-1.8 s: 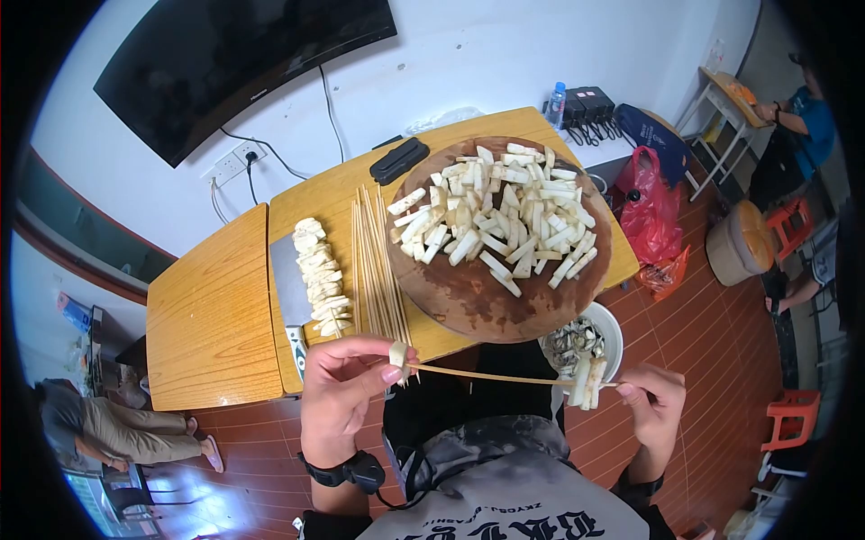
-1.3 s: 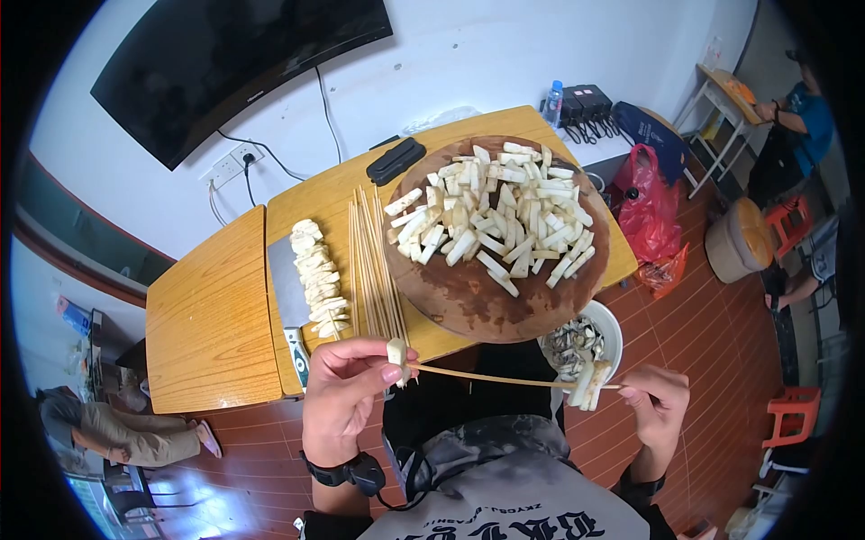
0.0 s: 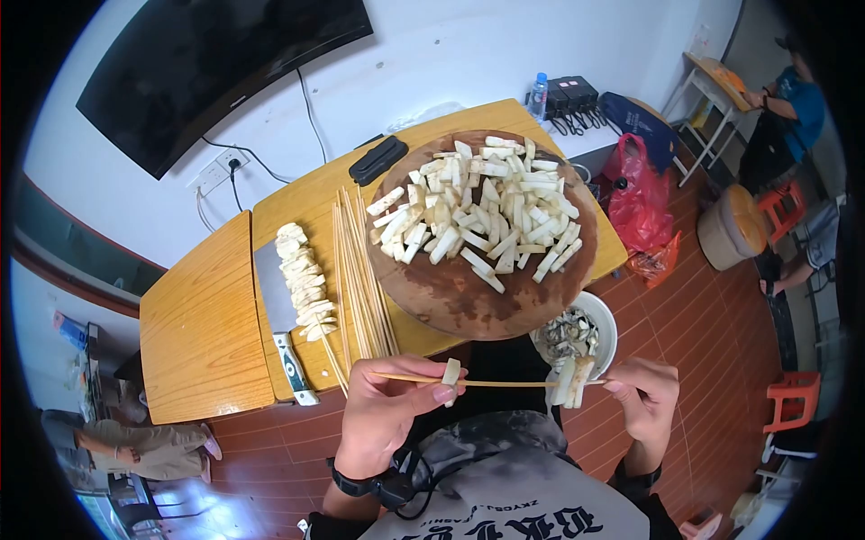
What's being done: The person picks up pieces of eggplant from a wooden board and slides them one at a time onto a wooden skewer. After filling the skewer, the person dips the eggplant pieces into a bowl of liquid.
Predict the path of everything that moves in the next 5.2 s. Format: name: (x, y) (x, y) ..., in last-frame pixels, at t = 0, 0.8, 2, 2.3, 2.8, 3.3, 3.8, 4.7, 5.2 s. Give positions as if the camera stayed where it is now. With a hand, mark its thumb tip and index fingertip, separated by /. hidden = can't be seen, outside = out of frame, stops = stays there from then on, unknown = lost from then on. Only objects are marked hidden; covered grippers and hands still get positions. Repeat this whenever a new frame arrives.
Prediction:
wooden skewer: (492, 383) (484, 382) (563, 291) (562, 291) (500, 334) (473, 356) (479, 356) (481, 367) (482, 370)
eggplant piece: (450, 378) (523, 381) (621, 330) (622, 327) (570, 352) (541, 367) (542, 365) (542, 370) (541, 374)
eggplant piece: hidden hidden hidden (479, 249) (392, 339) (339, 358) (343, 343) (353, 356) (354, 357)
left hand: (449, 396)/(448, 370) (516, 392)/(517, 367) (513, 269)/(507, 257) (477, 262)/(473, 241) (391, 351)/(374, 347) (339, 363)/(333, 334) (343, 352)/(342, 325) (341, 364)/(355, 345) (344, 364)/(355, 347)
right hand: (606, 382)/(606, 380) (594, 391)/(596, 383) (660, 352)/(655, 354) (659, 350)/(656, 351) (617, 364)/(616, 363) (590, 374)/(590, 374) stops

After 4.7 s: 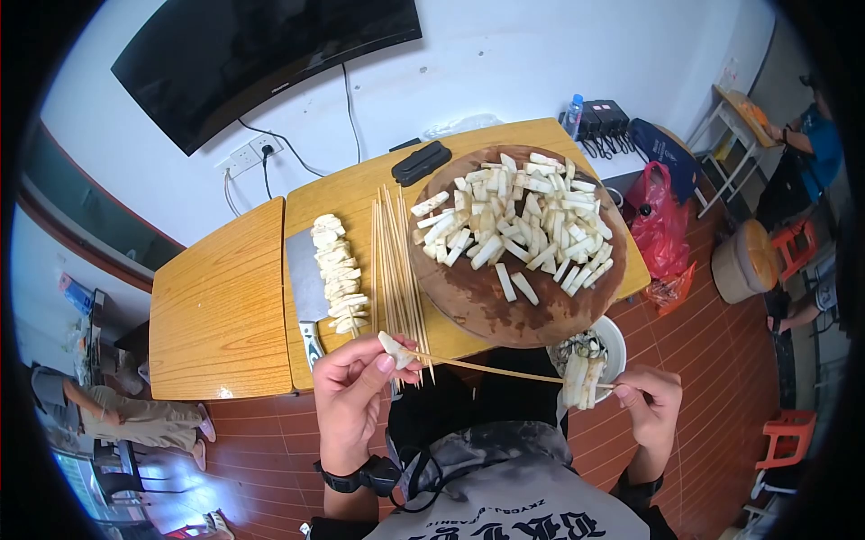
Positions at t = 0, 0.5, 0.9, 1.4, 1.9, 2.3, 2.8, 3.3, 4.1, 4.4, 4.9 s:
wooden skewer: (511, 373) (511, 376) (511, 381) (514, 386) (515, 391) (508, 396) (491, 410) (498, 396) (565, 313) (581, 312) (541, 348)
eggplant piece: (569, 379) (567, 382) (569, 385) (573, 386) (576, 389) (572, 391) (553, 403) (547, 397) (624, 351) (636, 350) (601, 364)
eggplant piece: (396, 350) (396, 351) (396, 357) (409, 368) (418, 381) (437, 390) (489, 406) (524, 390) (617, 345) (629, 345) (593, 362)
eggplant piece: (506, 282) (506, 282) (506, 282) (506, 282) (506, 282) (506, 282) (506, 282) (506, 282) (506, 282) (497, 283) (438, 325)
left hand: (384, 357)/(398, 340) (385, 357)/(397, 342) (394, 367)/(397, 350) (410, 379)/(408, 361) (421, 394)/(418, 375) (438, 402)/(435, 384) (487, 418)/(492, 398) (524, 409)/(527, 394) (517, 306)/(501, 295) (501, 295)/(488, 288) (438, 338)/(445, 299)
right hand: (616, 387)/(616, 387) (614, 389)/(615, 389) (617, 390)/(619, 390) (617, 390)/(618, 391) (620, 388)/(620, 386) (616, 388)/(618, 387) (603, 396)/(604, 394) (605, 396)/(605, 396) (658, 373)/(656, 374) (668, 372)/(666, 373) (642, 378)/(642, 378)

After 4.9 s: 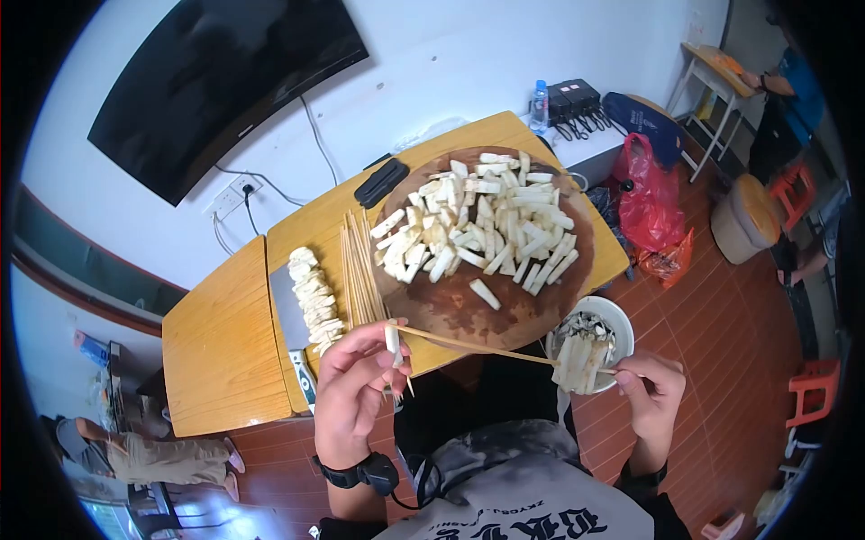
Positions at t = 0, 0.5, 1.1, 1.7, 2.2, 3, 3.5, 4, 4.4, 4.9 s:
wooden skewer: (506, 352) (491, 369) (489, 379) (489, 383) (490, 383) (491, 386) (495, 388) stops
eggplant piece: (572, 362) (554, 375) (548, 380) (549, 384) (550, 383) (550, 385) (553, 385) stops
eggplant piece: (562, 360) (546, 374) (540, 379) (541, 383) (541, 382) (541, 384) (545, 384) stops
eggplant piece: (393, 343) (368, 355) (368, 366) (370, 372) (371, 372) (380, 378) (390, 379) (398, 381) (404, 382) (427, 388)
left hand: (389, 356)/(393, 319) (360, 361)/(372, 348) (366, 374)/(370, 360) (369, 379)/(372, 364) (371, 381)/(373, 364) (379, 383)/(381, 373) (388, 384)/(389, 373) (396, 387)/(397, 376) (404, 388)/(404, 377) (426, 397)/(426, 384)
right hand: (618, 372)/(619, 372) (604, 384)/(605, 384) (600, 384)/(603, 382) (600, 386)/(602, 383) (602, 385)/(603, 382) stops

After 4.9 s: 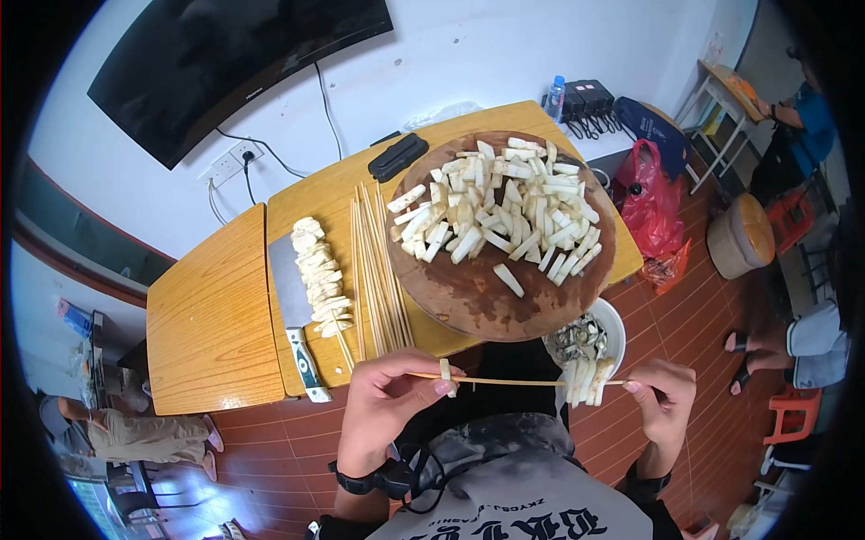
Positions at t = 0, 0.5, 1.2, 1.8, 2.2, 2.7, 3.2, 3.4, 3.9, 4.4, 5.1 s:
wooden skewer: (518, 382) (508, 387) (506, 381) (501, 377) (499, 379) (497, 377) (494, 374) stops
eggplant piece: (578, 381) (572, 386) (552, 383) (551, 379) stops
eggplant piece: (569, 381) (564, 385) (542, 382) (541, 378) stops
eggplant piece: (447, 377) (467, 385) (533, 381) (534, 376) (535, 377) (534, 378) (531, 375) (531, 374) (530, 368) (528, 369) (514, 366)
left hand: (449, 386)/(450, 372) (467, 396)/(473, 379) (532, 393)/(537, 380) (525, 402)/(534, 367) (531, 394)/(538, 370) (532, 390)/(536, 367) (529, 384)/(531, 366) (529, 387)/(531, 363) (526, 392)/(528, 356) (522, 388)/(524, 362) (516, 378)/(512, 356)
right hand: (628, 382)/(630, 379) (625, 385)/(625, 380) (612, 387)/(612, 384) stops

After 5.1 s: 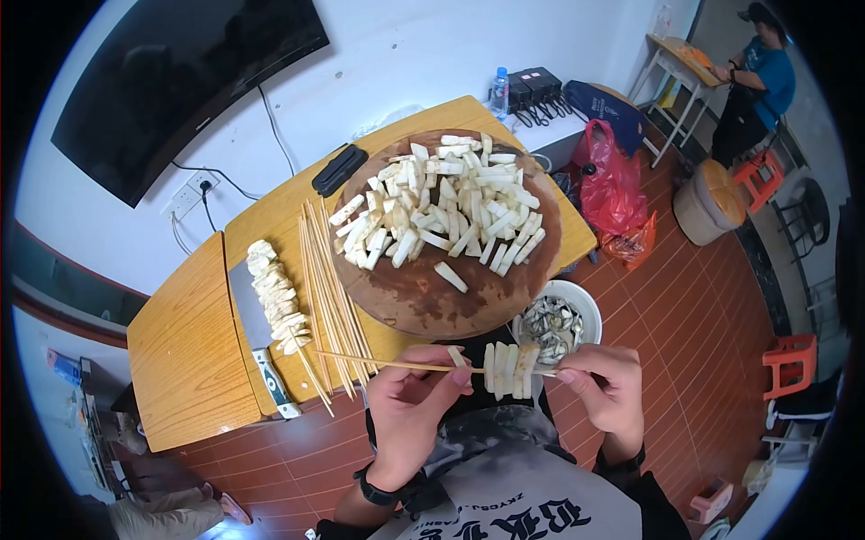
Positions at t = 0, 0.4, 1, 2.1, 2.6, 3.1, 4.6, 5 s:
wooden skewer: (441, 369) (437, 376) (492, 327) (504, 318) (477, 337) (475, 339) (477, 351) (476, 353)
eggplant piece: (500, 370) (500, 374) (563, 338) (571, 332) (541, 343) (540, 344) (542, 351) (542, 352)
eggplant piece: (489, 369) (490, 373) (553, 336) (561, 330) (531, 343) (530, 344) (534, 350) (533, 352)
eggplant piece: (458, 362) (438, 370) (351, 282) hidden hidden hidden hidden hidden
eggplant piece: (404, 247) (404, 247) (404, 247) (384, 285) (355, 323) (351, 320) (358, 339) (366, 343)
left hand: (462, 374)/(455, 352) (443, 380)/(428, 359) (355, 293)/(344, 279) (387, 304)/(384, 270) (354, 333)/(362, 311) (348, 330)/(354, 310) (357, 354)/(355, 336) (370, 360)/(363, 342)
right hand: (563, 371)/(563, 371) (562, 370)/(562, 370) (611, 349)/(611, 350) (613, 344)/(614, 347) (589, 351)/(591, 352) stops

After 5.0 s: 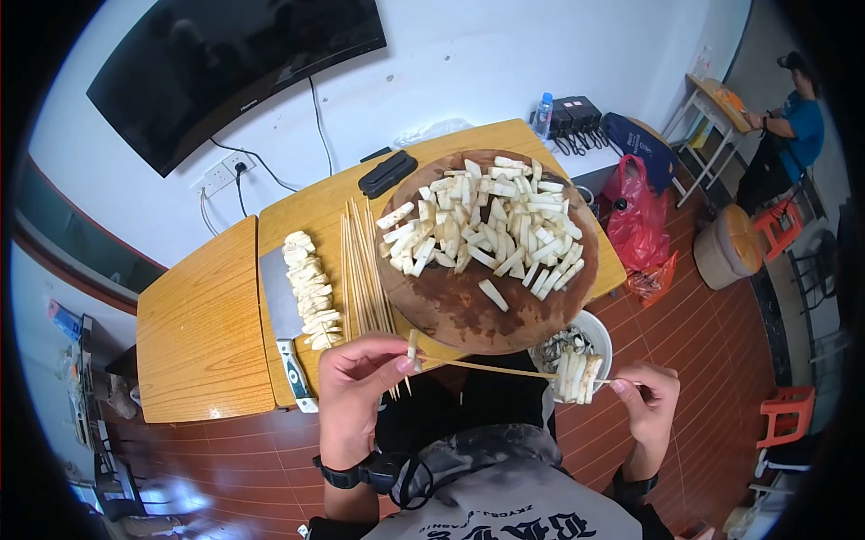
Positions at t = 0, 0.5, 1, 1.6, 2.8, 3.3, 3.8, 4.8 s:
wooden skewer: (508, 370) (492, 379) (485, 375) (488, 369) (532, 365) (502, 372) stops
eggplant piece: (570, 375) (546, 383) (532, 380) (532, 376) (591, 376) (566, 380) stops
eggplant piece: (562, 374) (537, 382) (523, 377) (523, 374) (582, 374) (556, 378) stops
eggplant piece: (412, 350) (472, 369) (515, 372) (517, 369) (575, 370) (546, 376) stops
eggplant piece: (493, 294) (493, 294) (493, 294) (493, 294) (419, 337) (389, 346) stops
left hand: (412, 367)/(408, 348) (464, 385)/(466, 367) (505, 387)/(507, 369) (509, 379)/(511, 366) (413, 325)/(423, 305) (370, 340)/(383, 318) (369, 340)/(380, 320) (381, 348)/(382, 329)
right hand: (612, 382)/(615, 382) (597, 386)/(596, 385) (592, 386)/(591, 386) (592, 387)/(591, 385) (633, 382)/(633, 382) (611, 386)/(612, 387) stops

